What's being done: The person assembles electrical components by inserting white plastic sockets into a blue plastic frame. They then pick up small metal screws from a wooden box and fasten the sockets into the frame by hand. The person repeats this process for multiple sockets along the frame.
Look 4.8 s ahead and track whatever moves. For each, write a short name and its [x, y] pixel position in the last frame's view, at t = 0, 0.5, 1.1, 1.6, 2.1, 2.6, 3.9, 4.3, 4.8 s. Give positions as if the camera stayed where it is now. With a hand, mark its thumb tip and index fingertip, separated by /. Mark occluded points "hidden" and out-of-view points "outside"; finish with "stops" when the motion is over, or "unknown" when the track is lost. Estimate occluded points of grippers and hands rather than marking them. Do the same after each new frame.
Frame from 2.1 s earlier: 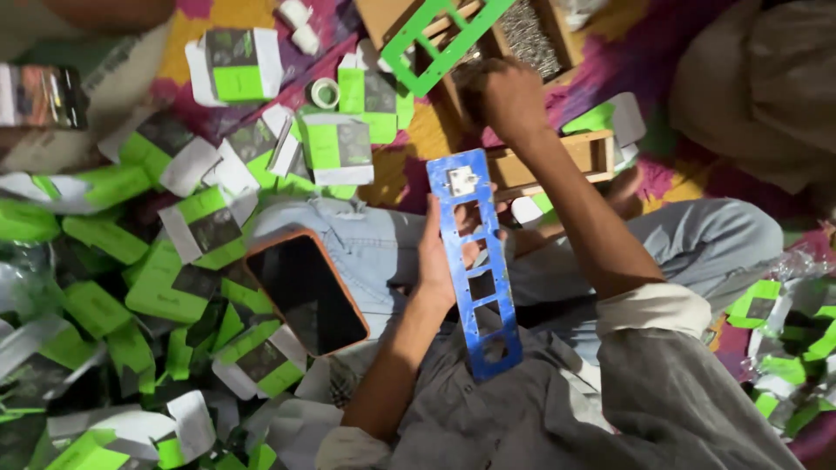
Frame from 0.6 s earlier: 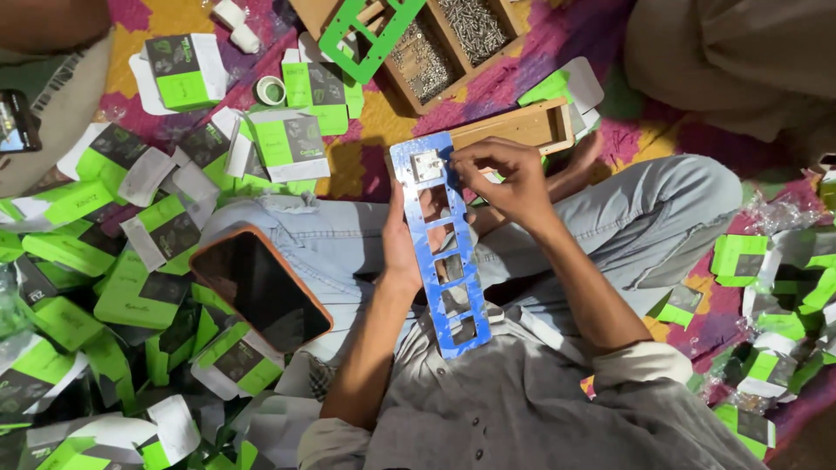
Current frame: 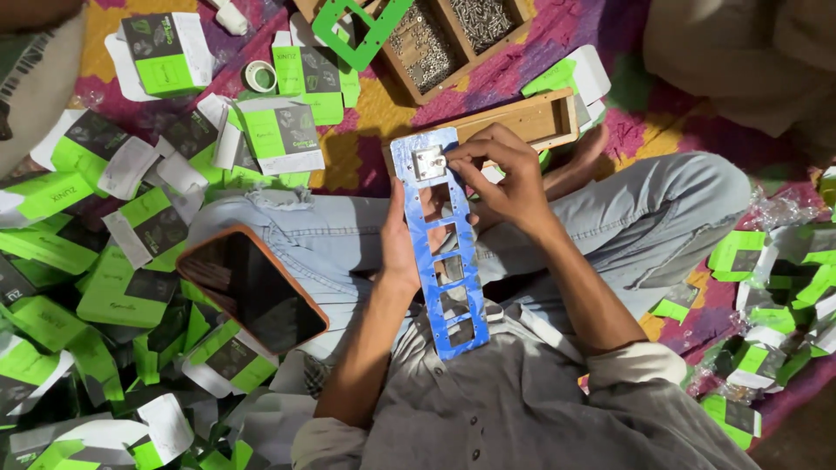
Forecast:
blue plastic switchboard frame with white socket: [441, 248] [442, 248] [441, 247] [439, 247] [434, 245] [433, 244] [433, 243] [460, 222] [487, 169]
left hand: [390, 180]/[450, 172] [390, 180]/[449, 171] [387, 179]/[446, 171] [386, 180]/[444, 173] [374, 177]/[435, 162] [372, 179]/[432, 160] [373, 179]/[438, 164] [357, 202]/[408, 143] [451, 196]/[424, 149]
right hand: [457, 165]/[454, 153] [454, 166]/[455, 152] [453, 165]/[454, 151] [451, 165]/[453, 151] [444, 188]/[447, 162] [443, 194]/[451, 159] [442, 191]/[450, 158] [460, 180]/[456, 138] [524, 117]/[535, 94]

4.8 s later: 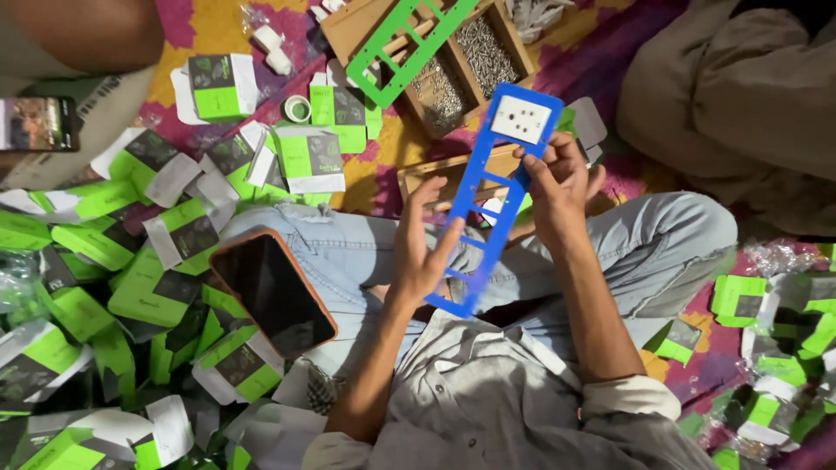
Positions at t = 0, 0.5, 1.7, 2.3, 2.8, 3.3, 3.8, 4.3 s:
blue plastic switchboard frame with white socket: [494, 200] [485, 215] [465, 262] [463, 251] [444, 227] [441, 228] [443, 230] [448, 241]
white plastic switch: hidden hidden hidden [581, 93] [556, 210] [514, 215] [507, 215] [512, 229]
left hand: [460, 221]/[437, 179] [491, 252]/[497, 179] [503, 298]/[498, 229] [483, 280]/[498, 219] [477, 249]/[477, 185] [473, 251]/[475, 187] [473, 253]/[474, 188] [479, 267]/[480, 202]
right hand: [527, 156]/[538, 136] [566, 219]/[593, 198] [530, 56]/[536, 43] [580, 110]/[561, 97] [549, 223]/[552, 191] [521, 229]/[532, 216] [513, 228]/[537, 227] [514, 247]/[552, 214]

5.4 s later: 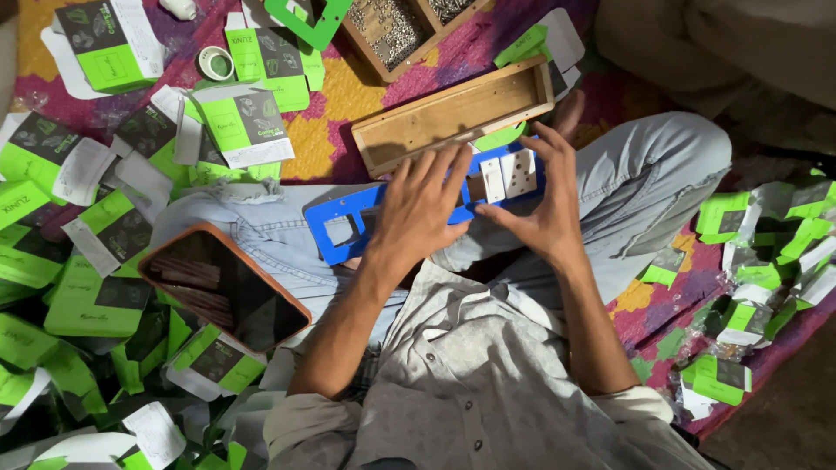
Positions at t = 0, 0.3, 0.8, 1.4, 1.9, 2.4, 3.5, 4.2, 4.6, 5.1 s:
left hand: [463, 224]/[463, 148] [474, 230]/[493, 165] [475, 231]/[497, 169] [474, 219]/[482, 155] [474, 228]/[488, 161] [473, 223]/[481, 155] [470, 224]/[483, 164] [467, 224]/[478, 159] [463, 220]/[481, 161] [460, 209]/[481, 165]
right hand: [480, 207]/[528, 139] [485, 231]/[525, 147] [486, 231]/[515, 150] [471, 13]/outside outside outside [505, 168]/[508, 163] [495, 173]/[500, 161] [490, 174]/[493, 164] [496, 177]/[500, 155]

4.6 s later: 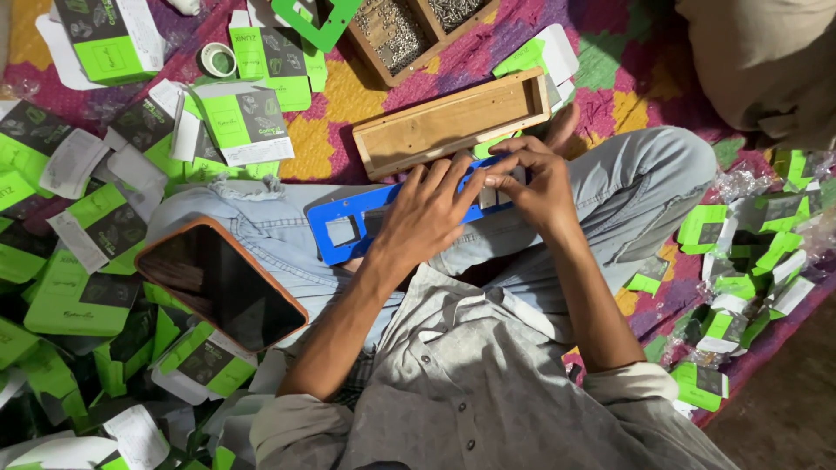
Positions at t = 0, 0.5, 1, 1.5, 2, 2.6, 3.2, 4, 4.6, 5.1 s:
white plastic switch: [487, 195] [485, 196] [482, 195] [486, 196] [482, 195] [481, 184] stops
left hand: [458, 225]/[478, 168] [455, 214]/[477, 172] [458, 225]/[476, 166] [456, 224]/[477, 168] [452, 206]/[476, 165] [456, 221]/[470, 162] [455, 220]/[466, 165] [452, 204]/[463, 170] [449, 205]/[464, 172] [451, 217]/[465, 167]
right hand: [486, 181]/[489, 171] [491, 184]/[495, 163] [484, 180]/[487, 168] [482, 183]/[494, 168] [488, 183]/[493, 159] [482, 160]/[490, 156] [467, 11]/outside unknown

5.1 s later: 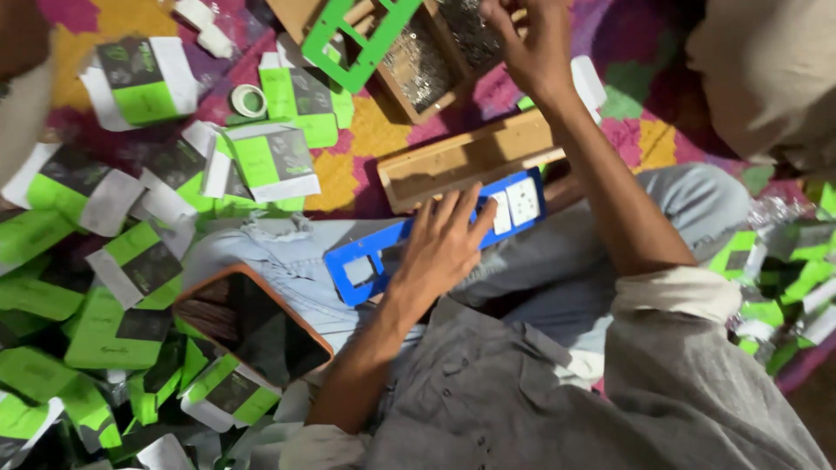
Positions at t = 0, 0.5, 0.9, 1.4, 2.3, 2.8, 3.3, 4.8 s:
left hand: [474, 249]/[490, 201] [477, 252]/[488, 193] [477, 247]/[488, 191] [474, 242]/[491, 191] [478, 249]/[487, 188] [472, 242]/[487, 191] [476, 225]/[493, 195] [475, 243]/[492, 197]
right hand: [487, 5]/[495, 8] [516, 203]/[519, 195] [504, 200]/[515, 189] [497, 204]/[515, 187] [502, 200]/[508, 191] [509, 202]/[515, 193] [505, 200]/[507, 180] [504, 200]/[510, 183]

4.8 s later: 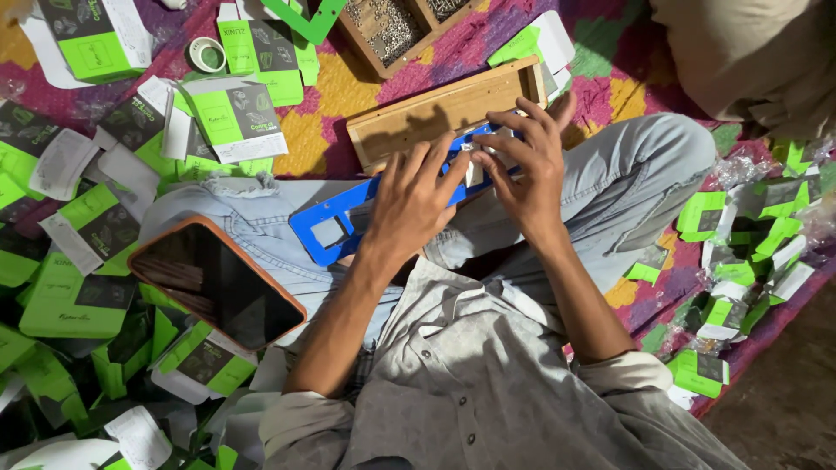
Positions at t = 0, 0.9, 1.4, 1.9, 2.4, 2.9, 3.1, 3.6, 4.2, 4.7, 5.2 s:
white plastic switch: [473, 168] [468, 164] [465, 169] [467, 179] stops
left hand: [449, 204]/[461, 153] [449, 205]/[459, 155] [446, 205]/[454, 159] [441, 205]/[453, 170] [442, 205]/[453, 169] [444, 209]/[454, 171] [443, 207]/[453, 171] [442, 211]/[453, 173] stops
right hand: [474, 156]/[478, 136] outside [460, 3]/outside [454, 6]/[449, 1] [456, 15]/[458, 5] outside [442, 5]/outside [440, 2]/outside [411, 16]/[410, 5] [423, 10]/outside outside

